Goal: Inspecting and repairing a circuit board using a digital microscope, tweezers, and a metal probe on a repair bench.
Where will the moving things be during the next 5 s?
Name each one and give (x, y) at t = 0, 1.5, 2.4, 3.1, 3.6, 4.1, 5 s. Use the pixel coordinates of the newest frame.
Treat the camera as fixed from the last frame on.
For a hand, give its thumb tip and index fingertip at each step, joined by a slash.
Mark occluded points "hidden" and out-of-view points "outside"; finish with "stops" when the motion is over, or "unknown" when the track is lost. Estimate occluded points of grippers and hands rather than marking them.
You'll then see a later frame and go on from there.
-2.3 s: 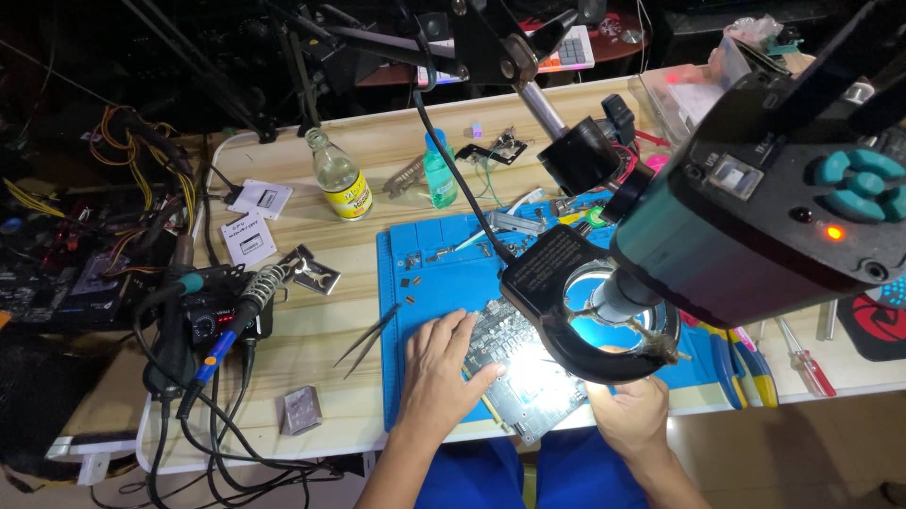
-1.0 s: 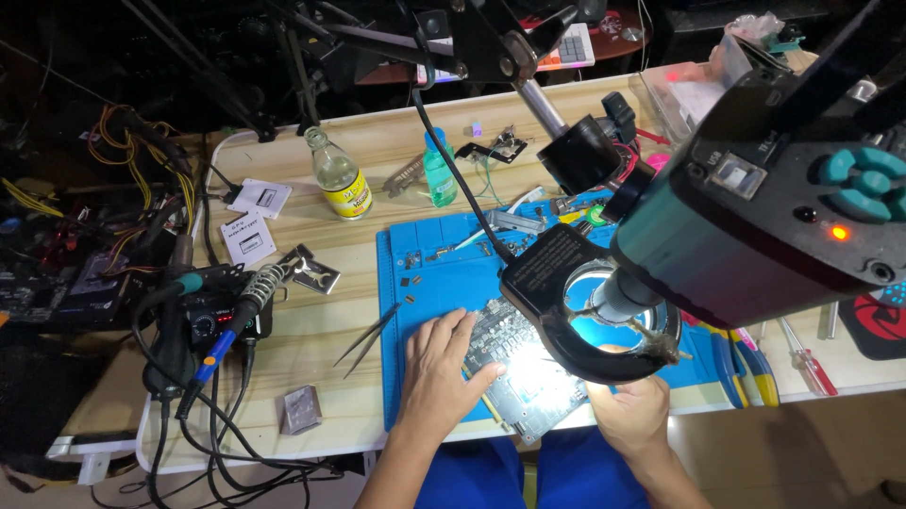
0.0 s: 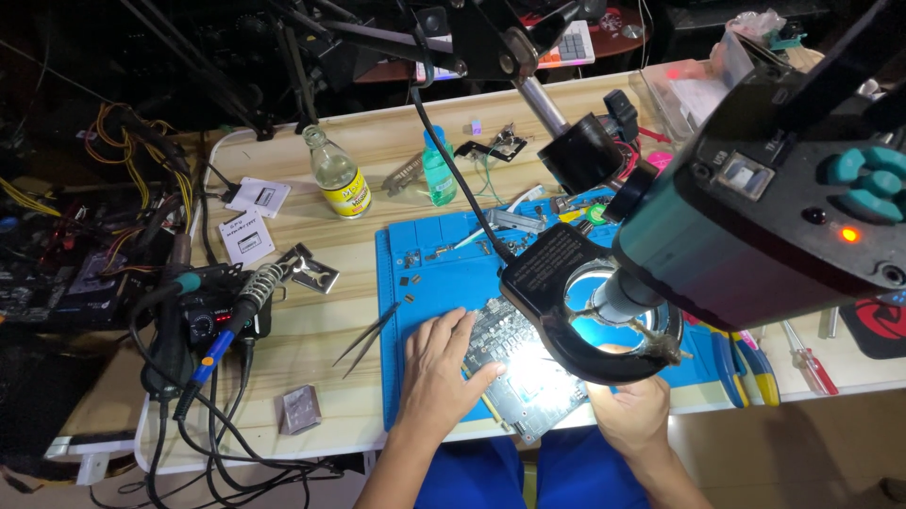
slim metal probe tool: (599, 383) (600, 384) (599, 382) (599, 382) (599, 381) (599, 381) (587, 367)
right hand: (590, 369)/(594, 351) (594, 373)/(592, 353) (595, 370)/(590, 365) (595, 372)/(608, 400) (594, 373)/(619, 405) (595, 372)/(584, 361) (600, 369)/(593, 373)

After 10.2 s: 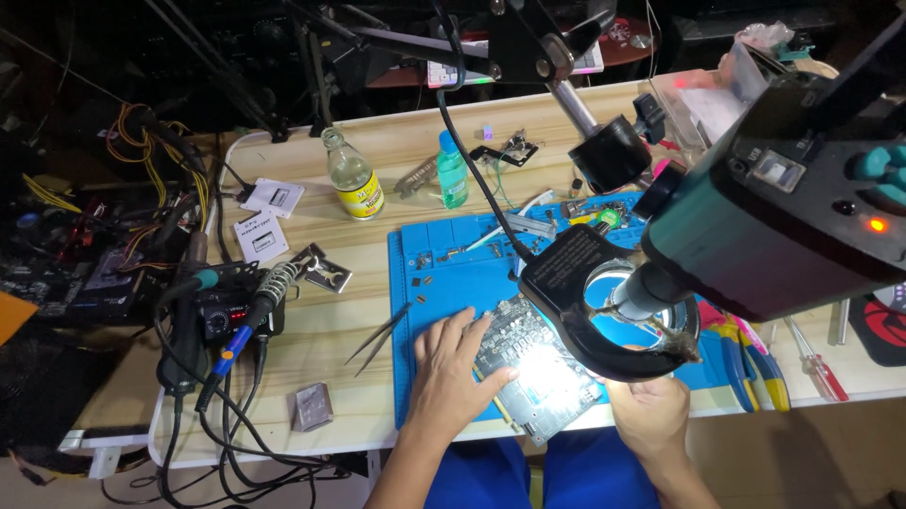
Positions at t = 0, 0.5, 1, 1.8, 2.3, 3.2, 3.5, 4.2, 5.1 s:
right hand: (604, 370)/(606, 358) (610, 369)/(608, 358) (606, 370)/(600, 365) (604, 370)/(597, 359) (604, 370)/(598, 356) (604, 369)/(611, 398) (607, 371)/(601, 371) (608, 374)/(600, 367) (610, 375)/(596, 365)

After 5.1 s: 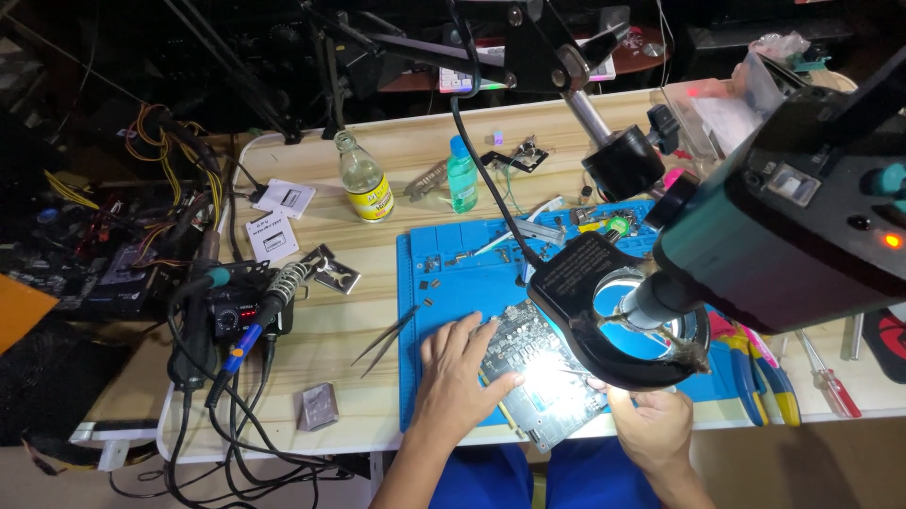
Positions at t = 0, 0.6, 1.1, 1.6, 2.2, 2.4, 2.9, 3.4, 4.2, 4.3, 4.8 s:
slim metal probe tool: (602, 380) (602, 379) (606, 384) (681, 378) (672, 378) (668, 378) (667, 380) (677, 379) (693, 395) (679, 406) (654, 403)
left hand: (518, 379)/(496, 323) (519, 380)/(495, 323) (518, 379)/(494, 324) (499, 346)/(487, 327) (504, 321)/(494, 315) (505, 320)/(492, 319) (511, 329)/(496, 320) (488, 341)/(462, 359) (469, 389)/(470, 415) (476, 393)/(481, 405) (502, 413)/(505, 431)
right hand: (616, 383)/(603, 373) (614, 378)/(605, 378) (620, 386)/(605, 379) (636, 362)/(633, 372) (625, 363)/(626, 362) (621, 363)/(630, 358) (622, 371)/(631, 370) (632, 360)/(624, 376) (676, 388)/(685, 382) (668, 402)/(680, 392) (644, 399)/(652, 394)

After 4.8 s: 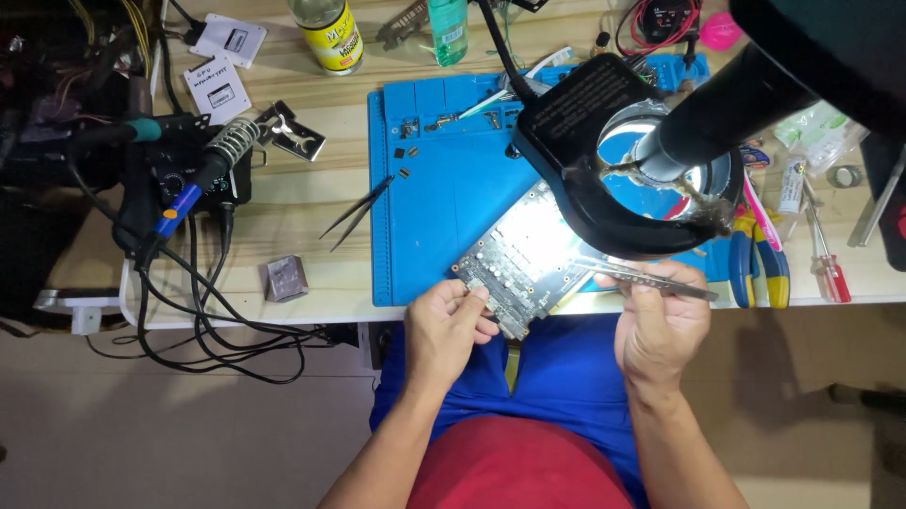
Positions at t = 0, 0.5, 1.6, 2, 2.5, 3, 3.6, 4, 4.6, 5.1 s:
graphics card circuit board: (531, 260) (543, 263) (549, 268) (548, 270) (554, 272) stops
slim metal probe tool: (648, 280) (638, 267) (634, 262) (630, 258) (633, 257) (636, 259) (630, 264) (610, 271) (605, 280) (611, 281)
left hand: (483, 288)/(485, 305) (512, 307)/(512, 318) (514, 327)/(500, 297) (516, 328)/(503, 308) (524, 330)/(509, 314) (531, 332)/(512, 318) (533, 330)/(514, 318) (540, 333)/(518, 317) stops
right hand: (638, 276)/(649, 271) (630, 267)/(641, 257) (616, 259)/(607, 255) (619, 257)/(615, 249) (626, 256)/(623, 247) (623, 256)/(620, 246) (619, 262)/(615, 256) (604, 272)/(605, 261) (598, 279)/(598, 265) (594, 280)/(590, 264)

